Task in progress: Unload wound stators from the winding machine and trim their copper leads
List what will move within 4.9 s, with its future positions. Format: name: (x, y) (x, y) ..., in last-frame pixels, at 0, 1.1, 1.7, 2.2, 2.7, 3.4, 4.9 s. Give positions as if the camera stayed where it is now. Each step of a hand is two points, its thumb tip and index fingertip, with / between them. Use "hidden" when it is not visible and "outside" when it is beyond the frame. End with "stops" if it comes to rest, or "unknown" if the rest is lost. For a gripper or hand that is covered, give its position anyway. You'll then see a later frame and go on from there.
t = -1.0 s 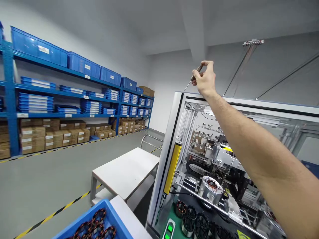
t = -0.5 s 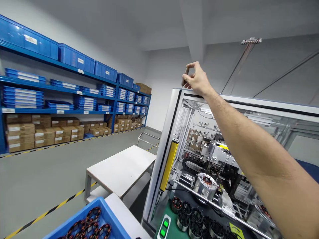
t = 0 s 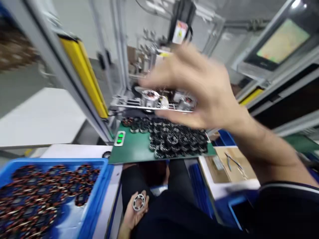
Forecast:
bare steel stator core: (139, 202) (213, 179) (208, 178) (208, 177) (195, 190) (208, 194) (191, 174)
teal-handled pliers: (233, 163) (241, 197) (213, 207) (242, 166) (239, 168) stops
left hand: (141, 188)/(146, 190) (212, 165)/(215, 175) (206, 164)/(209, 173) (211, 166)/(204, 175) (196, 178)/(195, 184) (211, 184)/(206, 194) (187, 165)/(192, 167)
right hand: (158, 107)/(140, 80) (232, 200)/(237, 180) (217, 207)/(216, 181) (240, 170)/(245, 160) (288, 198)/(286, 199) outside (197, 185)/(199, 170)

